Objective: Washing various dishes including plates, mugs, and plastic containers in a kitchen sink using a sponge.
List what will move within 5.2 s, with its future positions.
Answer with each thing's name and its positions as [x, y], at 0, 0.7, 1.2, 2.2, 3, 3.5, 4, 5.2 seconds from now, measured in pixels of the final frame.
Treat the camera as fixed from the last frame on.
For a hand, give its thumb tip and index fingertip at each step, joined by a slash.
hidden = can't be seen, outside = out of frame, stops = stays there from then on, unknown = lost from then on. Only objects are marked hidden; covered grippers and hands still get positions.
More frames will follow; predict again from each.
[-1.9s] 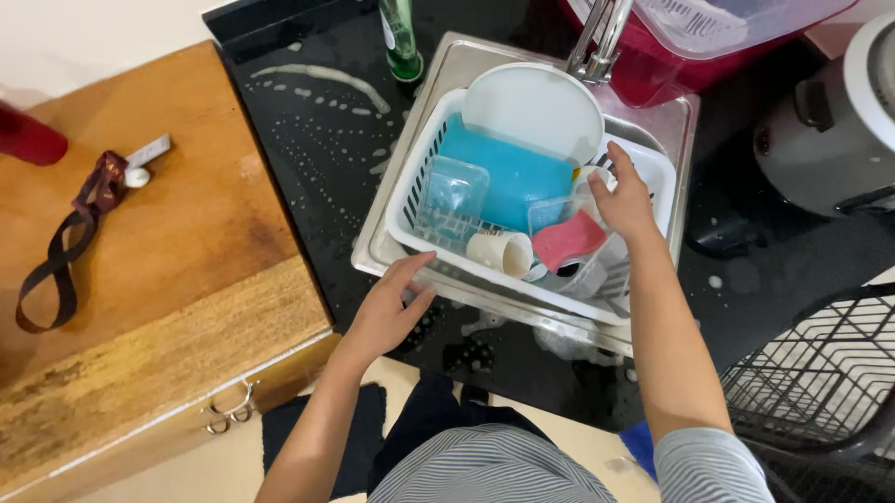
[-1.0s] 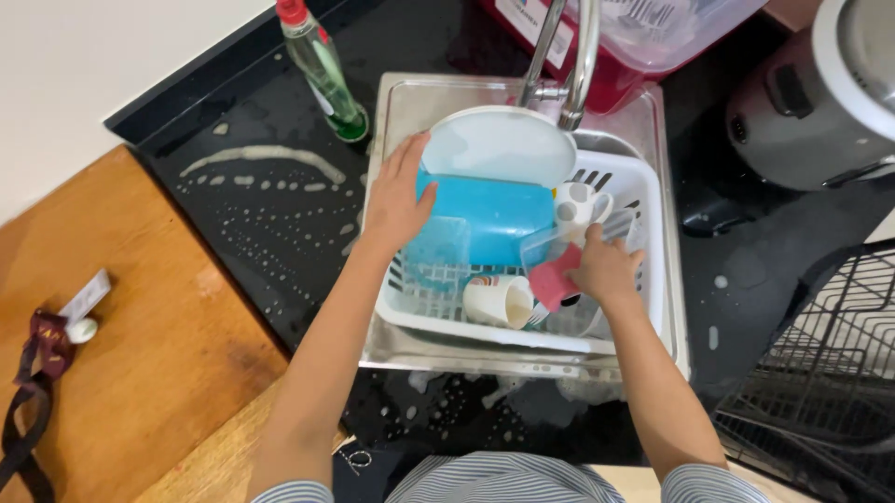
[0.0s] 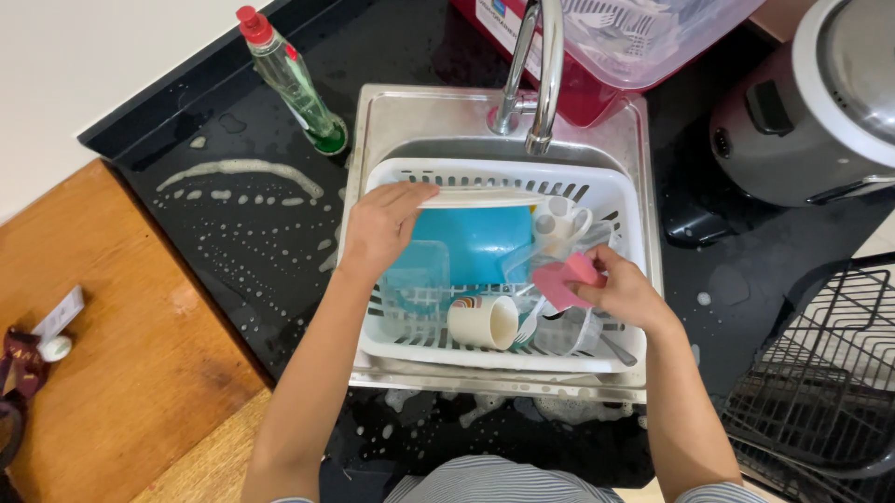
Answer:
pink sponge: [565, 281] [564, 282] [561, 280] [556, 250] [443, 287] [476, 255] [480, 251] [481, 301]
white round plate: [473, 200] [481, 221] [475, 221] [470, 162] [397, 268] [476, 290] [509, 291] [446, 245]
left hand: [416, 206]/[433, 188] [497, 246]/[483, 214] [497, 249]/[504, 203] [417, 160]/[419, 157] [314, 313]/[315, 310] [388, 292]/[396, 292] [427, 280]/[433, 272] [363, 256]/[371, 255]
right hand: [577, 290]/[580, 269] [572, 293]/[580, 265] [571, 295]/[579, 267] [558, 251]/[576, 240] [427, 321]/[451, 293] [454, 289]/[449, 255] [464, 276]/[475, 241] [499, 317]/[484, 287]

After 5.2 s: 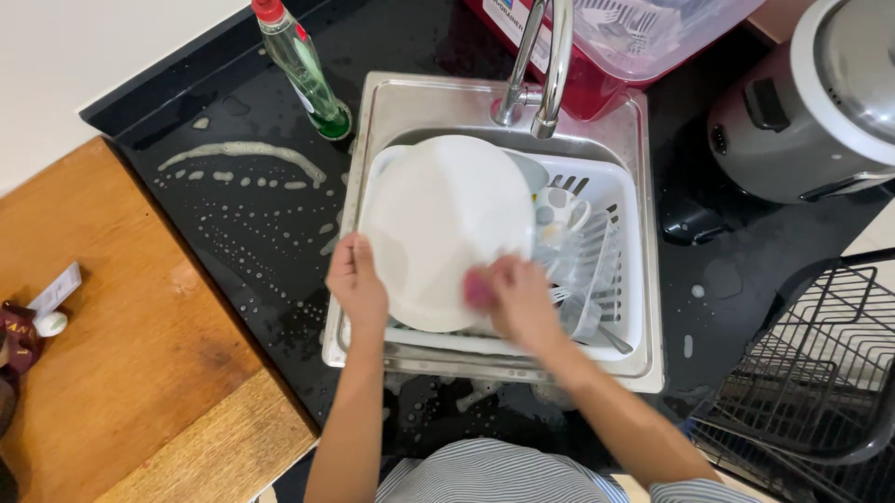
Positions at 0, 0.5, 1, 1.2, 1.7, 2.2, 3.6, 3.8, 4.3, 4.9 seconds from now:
pink sponge: [480, 289] [548, 231] [600, 246] [554, 296] [541, 253] [529, 232] [485, 229] [405, 280] [453, 265] [492, 248]
white round plate: [446, 233] [455, 255] [507, 247] [492, 281] [469, 283] [462, 274] [411, 282] [377, 263] [303, 242] [277, 211]
left hand: [365, 240]/[372, 239] [360, 259]/[373, 255] [403, 236]/[411, 224] [372, 232]/[406, 226] [404, 292]/[411, 268] [407, 294]/[416, 275] [375, 326]/[384, 304] [363, 321]/[364, 301] [335, 303]/[348, 266] [335, 270]/[337, 242]
right hand: [498, 304]/[483, 275] [553, 234]/[551, 212] [594, 251]/[606, 231] [566, 305]/[575, 303] [542, 272]/[539, 250] [541, 256]/[528, 235] [492, 228]/[487, 216] [424, 286]/[416, 276] [466, 255]/[462, 241] [518, 237]/[507, 226]

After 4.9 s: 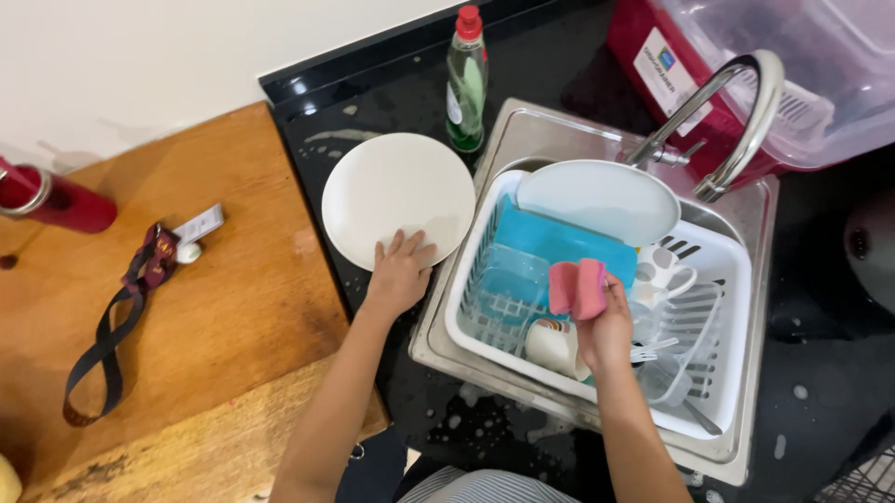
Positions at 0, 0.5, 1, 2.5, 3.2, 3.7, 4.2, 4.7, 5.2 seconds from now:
pink sponge: [578, 288] [579, 259] [569, 247] [670, 223] [655, 208] [600, 221] [570, 246] [554, 261] [541, 272]
white round plate: [399, 201] [407, 185] stops
white round plate: [598, 201] [598, 201] [598, 201] [598, 184] [593, 270] [620, 281] [593, 257] [585, 226] [586, 213]
green dish soap bottle: [466, 84] [466, 84] [486, 79] [568, 70] stops
chrome faucet lever: [685, 154] [685, 154] [685, 154] [674, 151] [688, 130] stops
left hand: [423, 268]/[433, 243] [460, 132]/[426, 61] [506, 130]/[457, 58] [518, 184]/[531, 173] [517, 242]/[527, 248] [538, 246]/[546, 252] [517, 232]/[526, 235] [505, 212]/[512, 213] [506, 212]/[514, 219]
right hand: [608, 284]/[599, 271] [644, 246]/[589, 230] [616, 233]/[576, 224] [662, 160]/[681, 142] [640, 203]/[669, 198] [581, 241]/[600, 218] [557, 269]/[573, 224] [546, 285]/[554, 247] [542, 286]/[556, 260]

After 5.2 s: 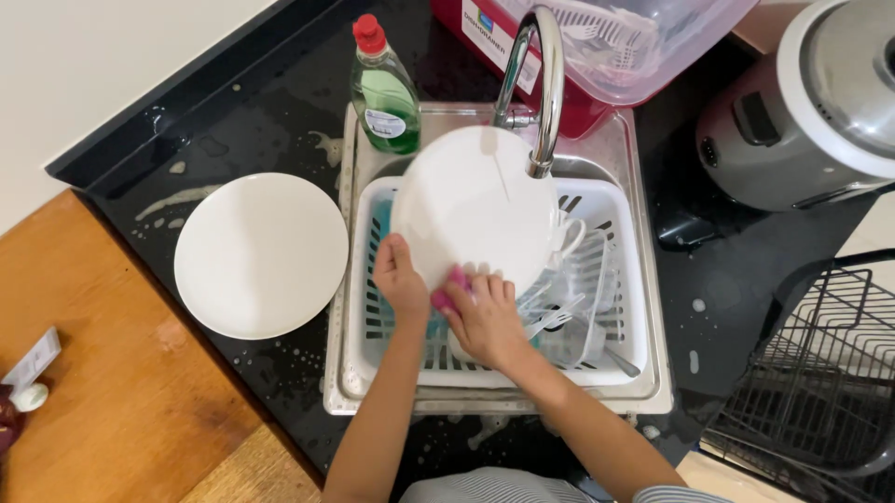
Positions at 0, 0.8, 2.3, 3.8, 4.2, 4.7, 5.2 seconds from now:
pink sponge: [450, 289] [544, 189] [539, 223] [541, 111] [493, 216] [474, 250] [470, 253]
white round plate: [474, 217] [488, 267] [470, 238] [395, 228] [273, 232] [283, 246] [277, 256]
left hand: [395, 239]/[408, 241] [407, 263]/[419, 273] [430, 281]/[431, 255] [370, 328]/[363, 298] [269, 324]/[274, 294] [318, 321]/[325, 291] [450, 307]/[412, 267]
right hand: [456, 302]/[460, 273] [542, 198]/[559, 172] [538, 238]/[552, 204] [539, 109]/[540, 106] [493, 201]/[498, 187] [477, 230]/[477, 232] [475, 243]/[479, 234]

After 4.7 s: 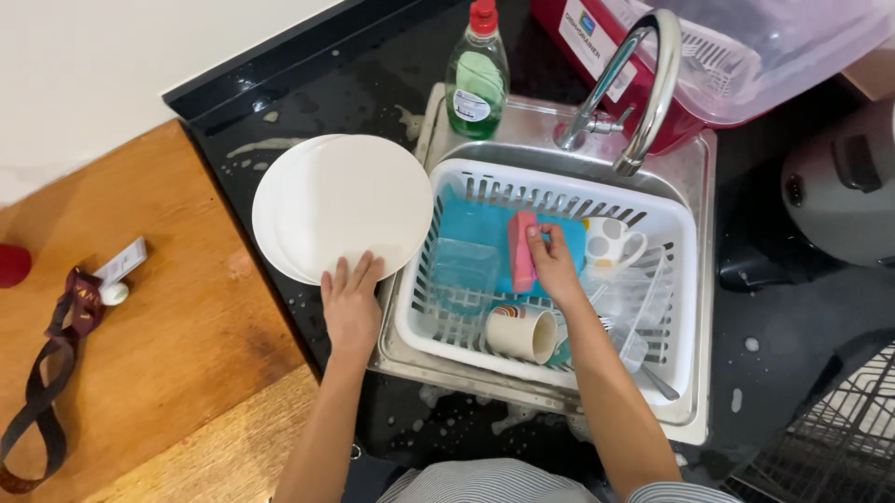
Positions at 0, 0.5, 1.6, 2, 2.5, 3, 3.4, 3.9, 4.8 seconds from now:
pink sponge: [523, 250] [519, 252] [541, 291] [526, 248] [498, 283] [510, 256] [509, 279] [512, 259] [507, 259]
clear rectangular plastic container: [463, 279] [463, 279] [507, 286] [526, 286] [523, 282] [528, 273] [511, 262] [533, 276] [502, 269]
left hand: [364, 288]/[376, 260] [493, 299]/[464, 253] [493, 284]/[459, 235] [494, 274]/[490, 246] [495, 288]/[481, 253] [509, 295]/[493, 248] [490, 279]/[467, 233] [519, 296]/[497, 246] [490, 293]/[468, 250]
right hand: [531, 230]/[529, 233] [527, 243]/[531, 235] [534, 285]/[534, 270] [524, 264]/[541, 238] [501, 306]/[498, 270] [513, 272]/[524, 244] [514, 299]/[520, 286] [531, 255]/[514, 246] [508, 278]/[512, 248]

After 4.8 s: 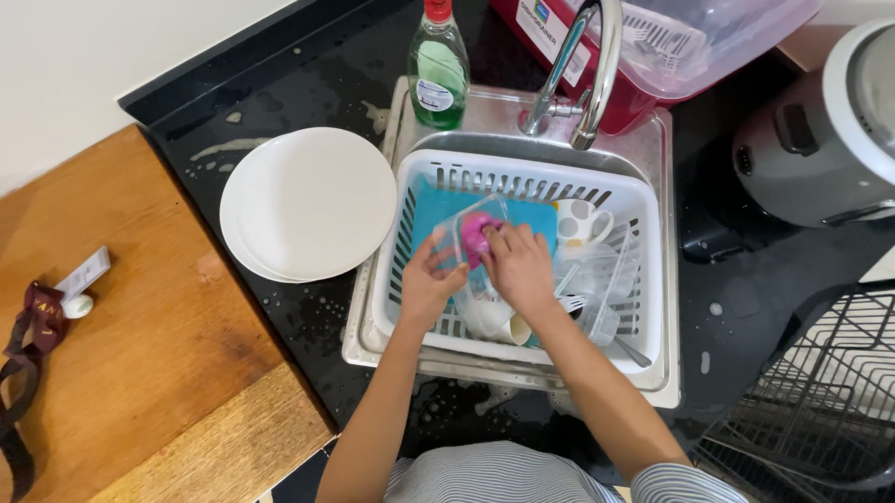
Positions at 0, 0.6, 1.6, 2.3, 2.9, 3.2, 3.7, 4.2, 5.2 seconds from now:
pink sponge: [478, 236] [468, 257] [530, 242] [470, 280] [508, 235] [485, 244] [485, 215] [526, 214] [574, 243]
clear rectangular plastic container: [473, 245] [489, 242] [476, 267] [438, 205] [312, 188] stops
blue plastic pitcher: [482, 226] [482, 226] [482, 226] [482, 226] [482, 226] [477, 231] [491, 207] [462, 213] [508, 240]
left hand: [465, 271]/[442, 232] [473, 269]/[449, 224] [432, 259]/[428, 247] [418, 269]/[421, 263] [421, 273]/[417, 246] [436, 250]/[411, 227] [458, 241]/[455, 223] [449, 235]/[449, 218] [455, 245]/[447, 226]
right hand: [481, 255]/[483, 225] [485, 245]/[471, 258] [521, 264]/[513, 238] [483, 265]/[468, 273] [490, 250]/[522, 212] [491, 256]/[485, 229] [499, 216]/[520, 200] [530, 226]/[539, 213] [559, 236]/[571, 222]

